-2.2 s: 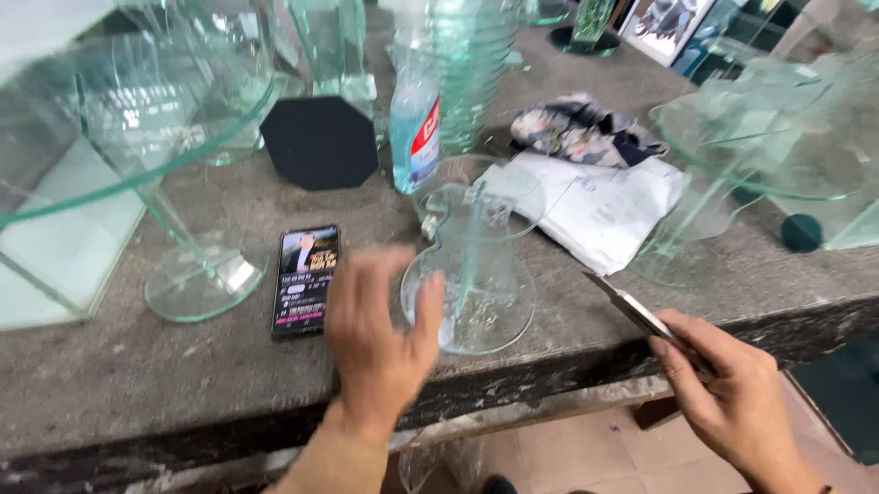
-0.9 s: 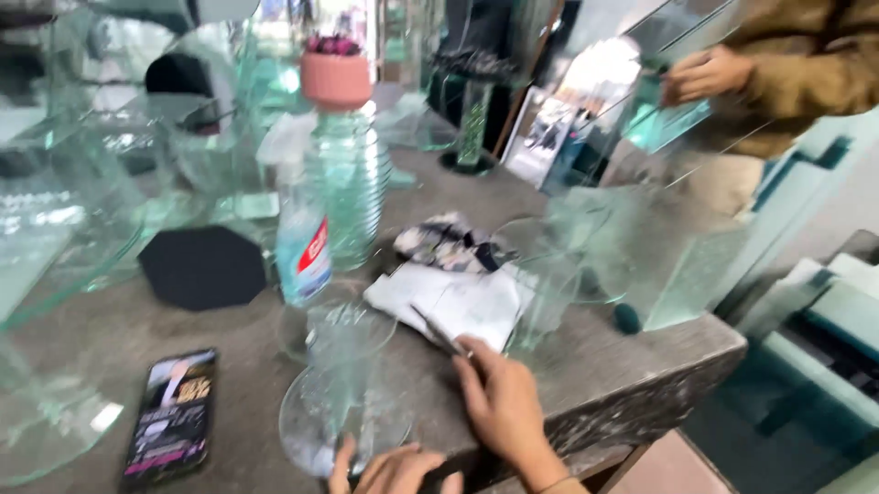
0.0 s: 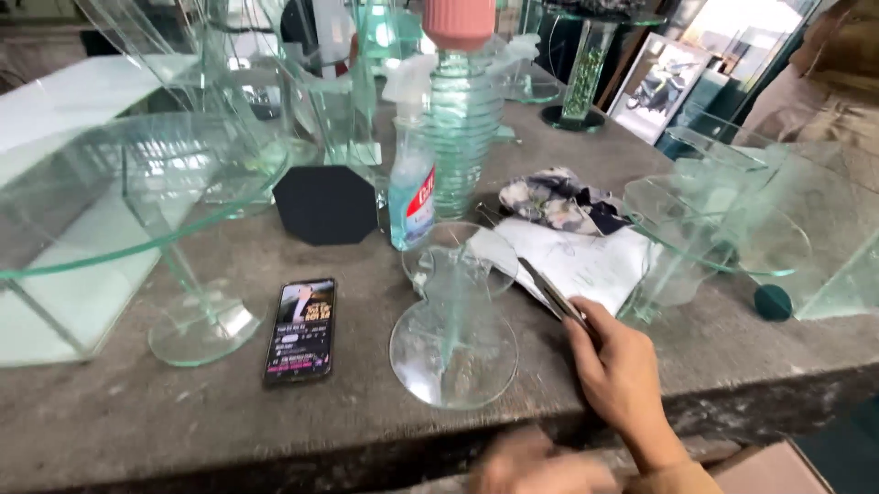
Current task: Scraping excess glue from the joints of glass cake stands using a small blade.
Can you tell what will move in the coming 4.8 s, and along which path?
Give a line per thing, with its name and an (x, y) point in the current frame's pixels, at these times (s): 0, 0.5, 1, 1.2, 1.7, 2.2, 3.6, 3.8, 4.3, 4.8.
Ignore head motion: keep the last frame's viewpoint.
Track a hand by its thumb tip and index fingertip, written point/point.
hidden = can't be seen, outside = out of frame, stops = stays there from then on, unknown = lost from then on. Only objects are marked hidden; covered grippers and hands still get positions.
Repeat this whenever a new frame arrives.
flat metal scraper blade: (558, 298) (562, 293) (571, 291) (569, 291) (568, 295) (598, 288) (509, 362) (506, 360) (530, 367) (520, 369)
left hand: (563, 478)/(585, 466) (464, 348)/(398, 279) (443, 335)/(430, 288) (495, 395)/(454, 349) (479, 411)/(452, 399) (470, 340)/(465, 298) (460, 344)/(443, 332) stops
right hand: (570, 322)/(570, 303) (576, 319)/(577, 304) (579, 315)/(583, 297) (579, 319)/(582, 299) (578, 316)/(579, 300) (602, 316)/(606, 306) (553, 384)/(534, 371) (558, 382)/(533, 362) (582, 388)/(569, 384) (561, 391)/(550, 385)

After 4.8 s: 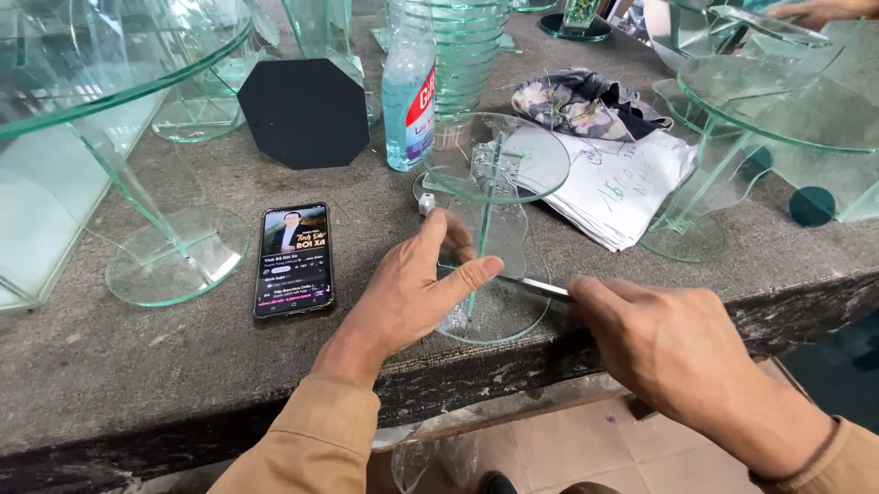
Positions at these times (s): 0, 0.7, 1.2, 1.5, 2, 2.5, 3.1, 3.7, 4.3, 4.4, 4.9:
flat metal scraper blade: (552, 290) (568, 293) (565, 297) (567, 294) (544, 292) (538, 293) (537, 293) (532, 295) (539, 287) (536, 289) (536, 300)
left hand: (494, 259)/(468, 255) (493, 257)/(469, 252) (491, 259)/(468, 253) (492, 259)/(473, 250) (497, 255)/(475, 252) (501, 256)/(480, 240) (500, 255)/(481, 240) (500, 256)/(479, 250) (495, 257)/(470, 249) stops
right hand: (601, 310)/(588, 305) (600, 315)/(595, 307) (611, 319)/(595, 308) (599, 319)/(597, 312) (568, 317)/(587, 321) (563, 318)/(578, 325) (569, 315)/(579, 323) (565, 318)/(575, 324) (568, 303)/(586, 318) (572, 311)/(585, 321) (565, 322)/(578, 323)

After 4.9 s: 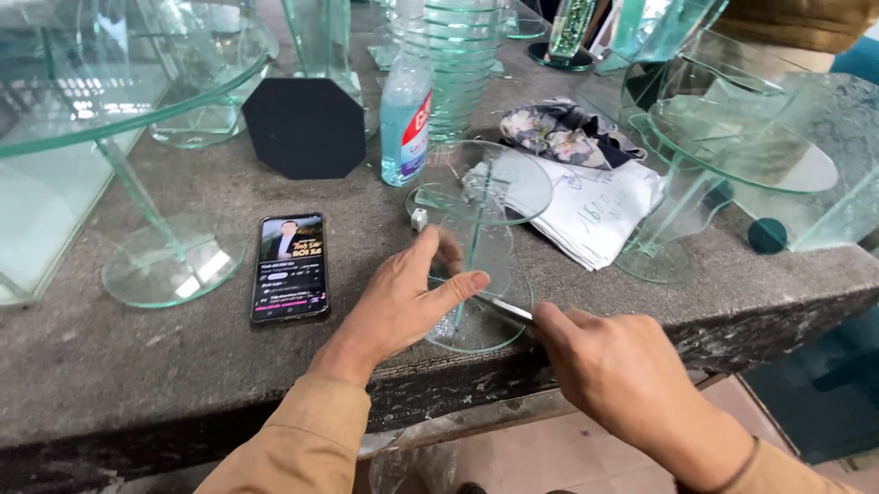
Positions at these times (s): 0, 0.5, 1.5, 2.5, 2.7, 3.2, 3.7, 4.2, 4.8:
flat metal scraper blade: (519, 314) (524, 301) (523, 302) (518, 306) (521, 309) (507, 310) (540, 316) (521, 310) (533, 314)
right hand: (545, 336)/(557, 337) (574, 312)/(550, 300) (615, 316)/(531, 287) (570, 339)/(526, 300) (574, 341)/(534, 301) (553, 343)/(520, 303) (575, 344)/(541, 302) (562, 339)/(530, 301) (562, 343)/(532, 304)

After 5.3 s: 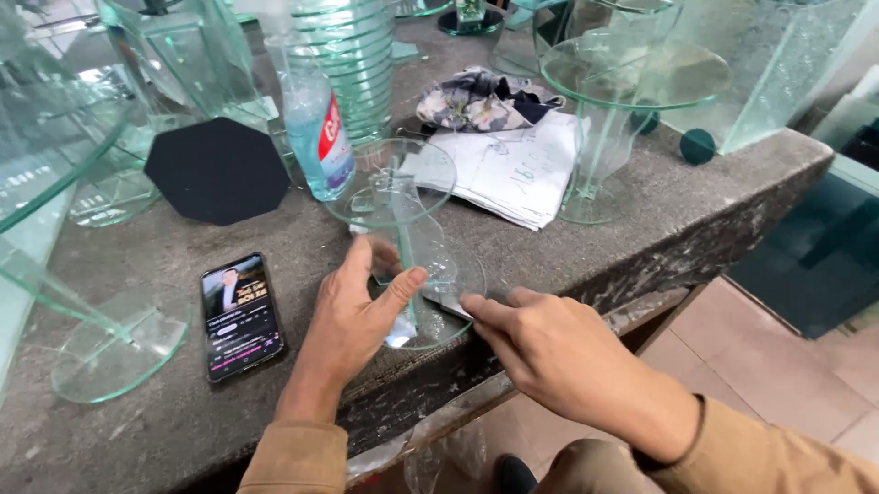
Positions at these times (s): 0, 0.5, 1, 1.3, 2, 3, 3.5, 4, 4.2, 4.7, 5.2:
flat metal scraper blade: (455, 305) (465, 311) (462, 314) (483, 305) (484, 305) (476, 311) (479, 308) (476, 312) (486, 306) (480, 310) (475, 317)
left hand: (420, 268)/(400, 267) (430, 276)/(403, 268) (437, 281)/(400, 273) (436, 281)/(396, 273) (436, 284)/(396, 274) (426, 278)/(396, 278) stops
right hand: (480, 330)/(463, 298) (482, 328)/(470, 303) (476, 338)/(466, 315) (489, 328)/(482, 313) (490, 319)/(500, 341) (485, 325)/(500, 346) (489, 320)/(499, 343) (494, 331)/(509, 350) (497, 327)/(513, 346) (500, 336)/(516, 344) (494, 335)/(512, 341)

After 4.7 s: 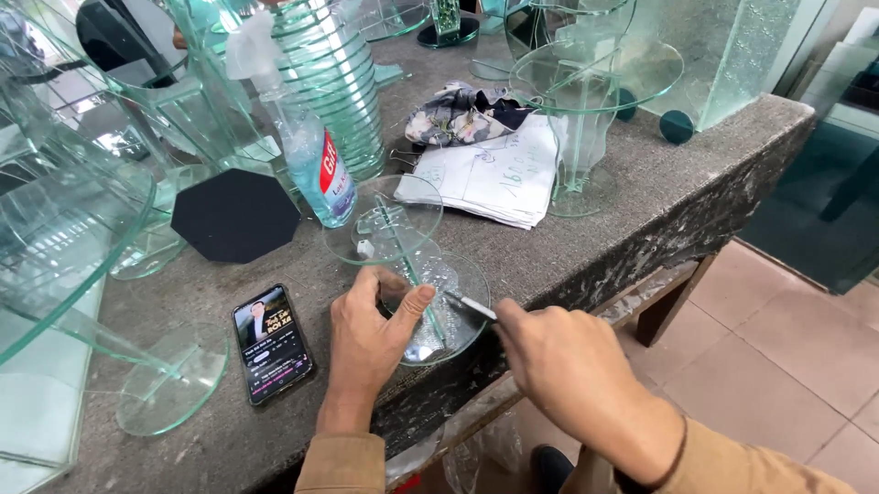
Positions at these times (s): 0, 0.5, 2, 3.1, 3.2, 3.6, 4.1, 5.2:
flat metal scraper blade: (481, 310) (477, 317) (513, 295) (470, 235) stops
small round glass cake stand: (408, 270) (410, 271) (413, 272) (403, 261) (402, 256) (397, 251) (398, 260) (389, 265)
left hand: (431, 287)/(407, 292) (430, 289)/(407, 292) (436, 290)/(408, 290) (389, 274)/(363, 226) (387, 268)/(368, 226) (346, 258)/(374, 224) (345, 262)/(383, 240) (343, 269)/(383, 251)
right hand: (505, 332)/(520, 337) (499, 332)/(516, 335) (529, 322)/(522, 292) (478, 267)/(468, 259) (483, 261)/(470, 255) (477, 307)/(477, 278) (414, 364)/(409, 321) (434, 324)/(429, 310)

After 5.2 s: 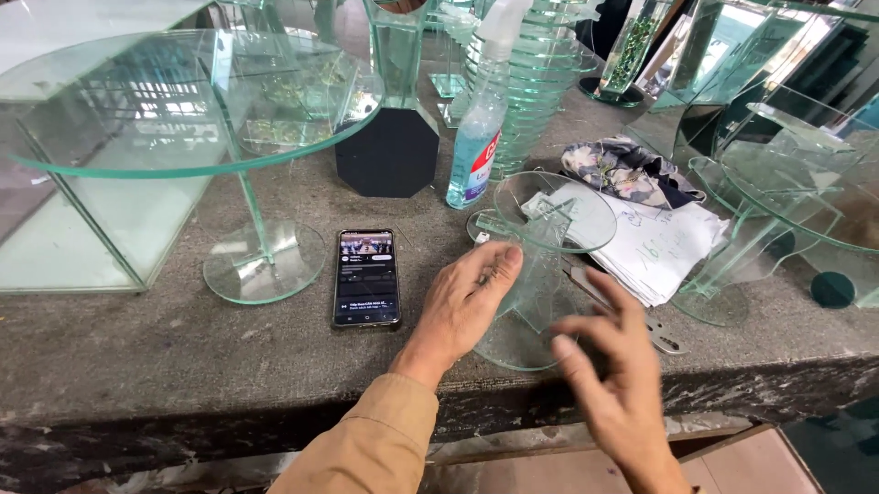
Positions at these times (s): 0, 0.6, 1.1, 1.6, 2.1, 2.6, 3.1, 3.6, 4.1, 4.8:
flat metal scraper blade: (629, 313) (605, 302) (615, 308) (616, 306) (618, 293) (652, 299) (654, 396) (558, 336) stops
left hand: (515, 254)/(523, 255) (532, 269)/(516, 258) (528, 304)/(515, 297) (535, 279)/(500, 248) (551, 296)/(526, 249) (554, 296)/(520, 263) (548, 264)/(506, 218) (514, 259)/(497, 282) stops
right hand: (557, 349)/(549, 333) (607, 322)/(616, 305) (613, 323)/(622, 298) (614, 322)/(632, 314) (613, 317)/(629, 308) (633, 322)/(645, 290) (675, 431)/(652, 394) (605, 398)/(569, 333) (613, 394)/(559, 337) (619, 390)/(569, 335)

